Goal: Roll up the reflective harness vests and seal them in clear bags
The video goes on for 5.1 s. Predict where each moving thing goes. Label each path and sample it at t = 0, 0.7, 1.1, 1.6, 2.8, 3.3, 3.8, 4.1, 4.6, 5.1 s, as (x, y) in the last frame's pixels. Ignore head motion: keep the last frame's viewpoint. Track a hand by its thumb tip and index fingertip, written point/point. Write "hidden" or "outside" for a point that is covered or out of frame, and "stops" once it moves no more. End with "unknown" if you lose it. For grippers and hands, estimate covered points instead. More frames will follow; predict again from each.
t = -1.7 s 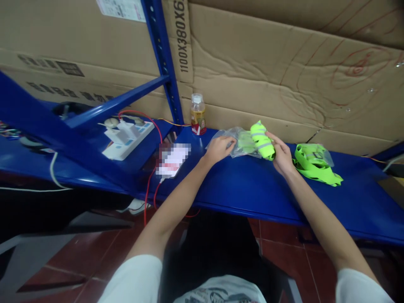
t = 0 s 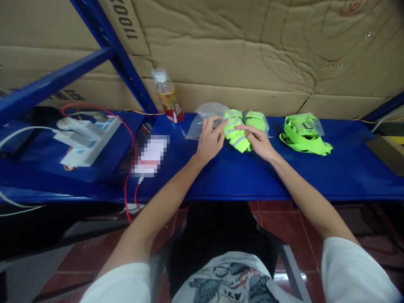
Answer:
neon reflective harness vest: (236, 131) (238, 127) (238, 125) (236, 120) (237, 124) (235, 148) (235, 154) (234, 156) (235, 156) (237, 155)
clear zip bag: (215, 115) (222, 104) (224, 105) (229, 113) (242, 118) (235, 145) (235, 150) (234, 153) (235, 153) (237, 151)
left hand: (223, 130)/(229, 120) (229, 133)/(239, 126) (237, 142)/(244, 130) (237, 139)/(243, 132) (231, 129)/(225, 127) (231, 126)/(227, 136) (230, 126)/(228, 138) (231, 127)/(230, 132) (229, 126)/(227, 129) (229, 128)/(226, 131)
right hand: (243, 130)/(236, 130) (244, 128)/(241, 121) (246, 129)/(247, 122) (245, 129)/(247, 127) (259, 128)/(249, 125) (244, 132)/(239, 132) (246, 130)/(245, 140) (242, 132)/(240, 136) (243, 132)/(241, 132) (245, 131)/(243, 130)

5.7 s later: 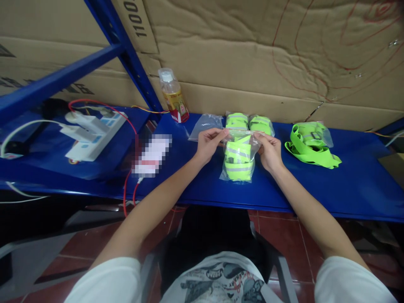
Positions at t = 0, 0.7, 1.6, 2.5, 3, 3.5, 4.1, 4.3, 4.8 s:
neon reflective harness vest: (239, 160) (242, 162) (250, 169) (248, 173) stops
clear zip bag: (239, 157) (242, 158) (248, 167) (247, 170) (247, 171) stops
left hand: (230, 130)/(228, 136) (235, 135)/(232, 139) (240, 148)/(235, 151) (242, 144)/(232, 153) (241, 144)/(230, 153) (240, 146)/(234, 152) (243, 144)/(237, 151) (243, 146)/(236, 151) (241, 144)/(233, 152)
right hand: (252, 133)/(251, 134) (252, 134)/(251, 135) (246, 138)/(246, 139) (243, 141)/(243, 141) (242, 141)/(242, 142) (241, 144)/(241, 142) (244, 142)/(243, 140) (243, 142)/(243, 141) (240, 146)/(242, 145)

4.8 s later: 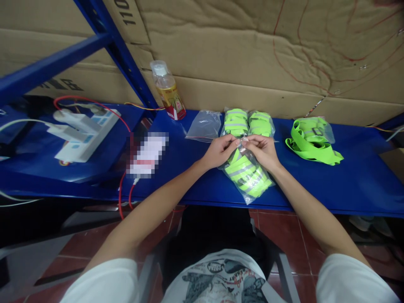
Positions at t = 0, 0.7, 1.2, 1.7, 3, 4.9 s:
neon reflective harness vest: (248, 175) (242, 170) (268, 98) (260, 116) stops
clear zip bag: (247, 173) (241, 167) (270, 98) (261, 119) stops
neon reflective harness vest: (312, 148) (312, 148) (312, 148) (312, 148) (291, 152) (235, 149)
clear zip bag: (205, 125) (205, 125) (205, 125) (200, 128) (203, 121) (192, 121)
left hand: (241, 142)/(233, 150) (232, 130)/(229, 141) (206, 144)/(209, 141) (203, 143)/(207, 140) (204, 135)/(211, 136) (224, 156)/(224, 141)
right hand: (240, 144)/(242, 143) (235, 156)/(236, 154) (273, 106)/(281, 109) (278, 130)/(282, 126) (290, 166)/(299, 150) (235, 140)/(224, 154)

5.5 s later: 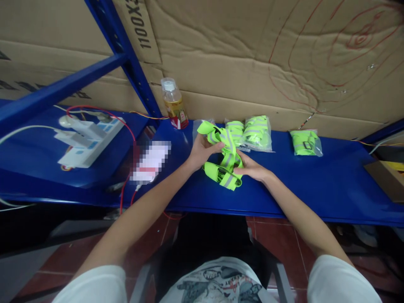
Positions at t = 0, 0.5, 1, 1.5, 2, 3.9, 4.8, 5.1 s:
neon reflective harness vest: (222, 156) (235, 157) (261, 169) (230, 199) (253, 209) (266, 194) (236, 179) (230, 185)
left hand: (224, 144)/(216, 129) (243, 183)/(236, 168) (208, 185)/(214, 185) (222, 150)/(218, 136) (262, 197)/(262, 143) (196, 140)/(189, 139) (246, 149)/(230, 145) (239, 172)/(232, 160)
right hand: (228, 171)/(223, 148) (243, 142)/(242, 131) (305, 152)/(300, 150) (307, 203)/(299, 214) (242, 176)/(246, 181) (362, 177)/(374, 171) (272, 131)/(253, 142) (235, 162)/(244, 154)

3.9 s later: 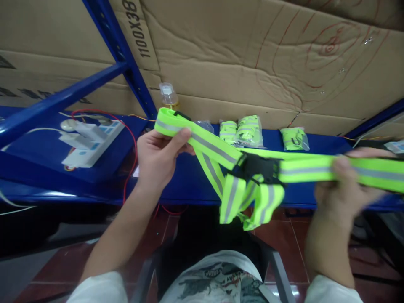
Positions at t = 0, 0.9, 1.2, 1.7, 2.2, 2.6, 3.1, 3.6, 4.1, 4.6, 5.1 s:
neon reflective harness vest: (252, 175) (230, 171) (225, 177) (225, 177) (232, 173) (231, 174) (228, 179) stops
left hand: (192, 131)/(187, 133) (238, 143)/(224, 141) (233, 166)/(227, 156) (233, 165)/(230, 154) (228, 162)/(234, 151) (227, 164)/(232, 152) (233, 168)/(231, 161) (226, 156)/(225, 156) (227, 163)/(218, 161) (225, 164)/(218, 162) (223, 157)/(222, 150)
right hand: (328, 157)/(340, 154) (259, 126)/(245, 138) (229, 156)/(237, 149) (231, 161)/(236, 152) (240, 157)/(258, 145) (238, 155)/(250, 149) (239, 167)/(241, 162) (235, 166)/(241, 163) (234, 170)/(242, 163) (235, 168)/(248, 163) (234, 156)/(242, 159)

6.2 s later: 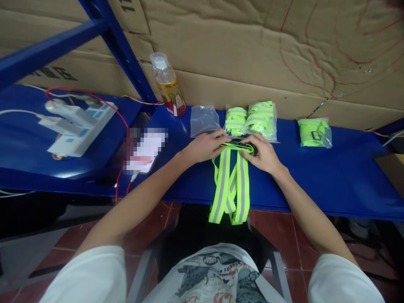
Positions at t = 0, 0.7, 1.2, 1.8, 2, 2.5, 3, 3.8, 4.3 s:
neon reflective harness vest: (233, 174) (233, 175) (235, 176) (242, 178) (241, 176) (242, 165) (241, 162) (237, 151) (238, 159)
left hand: (224, 146)/(230, 142) (223, 153)/(223, 145) (221, 151)/(226, 146) (229, 164)/(226, 162) (228, 163)/(231, 149) (230, 154)/(232, 146) (229, 159)/(228, 154) (228, 153)/(227, 140) (221, 158)/(229, 164)
right hand: (241, 151)/(241, 144) (238, 158)/(240, 145) (241, 157)/(238, 145) (246, 160)/(241, 149) (243, 162)/(243, 150) (241, 157)/(250, 151) (243, 162)/(246, 153) (246, 160)/(251, 144) (250, 165)/(246, 153)

